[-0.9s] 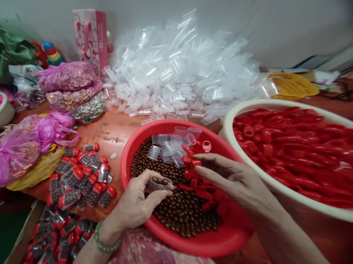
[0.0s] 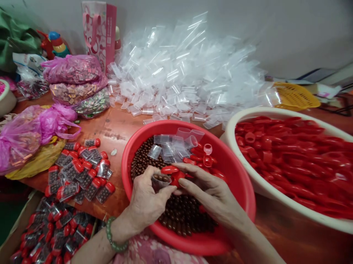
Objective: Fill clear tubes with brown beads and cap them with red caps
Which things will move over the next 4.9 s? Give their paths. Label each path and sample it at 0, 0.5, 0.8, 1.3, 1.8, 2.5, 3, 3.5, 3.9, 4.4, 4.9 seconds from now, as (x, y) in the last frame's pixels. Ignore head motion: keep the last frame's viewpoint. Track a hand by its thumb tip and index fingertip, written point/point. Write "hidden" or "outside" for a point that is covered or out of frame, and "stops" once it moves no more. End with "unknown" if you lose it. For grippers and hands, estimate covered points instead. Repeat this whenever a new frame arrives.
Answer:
clear tube of brown beads: (161, 183) (161, 184) (167, 188) (167, 188) (166, 186) (165, 185) (159, 187) (161, 185) (164, 183) (160, 178) (199, 159)
red cap: (170, 170) (181, 187) (179, 177) (181, 182) (171, 179) (182, 173) (186, 171) (165, 177) (167, 169) (161, 167) (209, 145)
left hand: (175, 187)/(167, 182) (177, 192)/(169, 185) (180, 200)/(178, 188) (177, 196)/(174, 191) (175, 195)/(173, 192) (175, 193)/(172, 188) (180, 201)/(175, 198) (187, 198)/(185, 193) (179, 196)/(173, 192) (172, 184)/(169, 190) (149, 160)/(168, 168)
right hand: (179, 179)/(171, 166) (178, 191)/(181, 188) (180, 181)/(180, 176) (181, 187)/(179, 184) (173, 184)/(170, 182) (184, 176)/(184, 169) (183, 175)/(187, 168) (169, 183)/(170, 179) (172, 172)/(172, 168) (159, 185)/(160, 162) (171, 168)/(197, 144)

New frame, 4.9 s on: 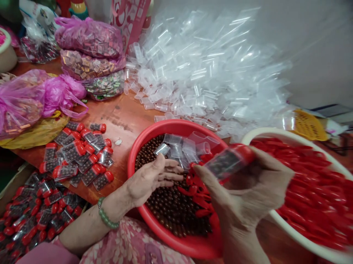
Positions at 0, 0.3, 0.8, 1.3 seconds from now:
clear tube of brown beads: (225, 165) (175, 177) (172, 188) hidden
red cap: (244, 153) (178, 162) (176, 171) (139, 213)
left hand: (169, 155)/(183, 168) (168, 148)/(189, 176) (169, 157)/(185, 184) unknown
right hand: (186, 168)/(229, 149) (165, 178)/(180, 155) (162, 192)/(174, 163) (157, 223)/(147, 200)

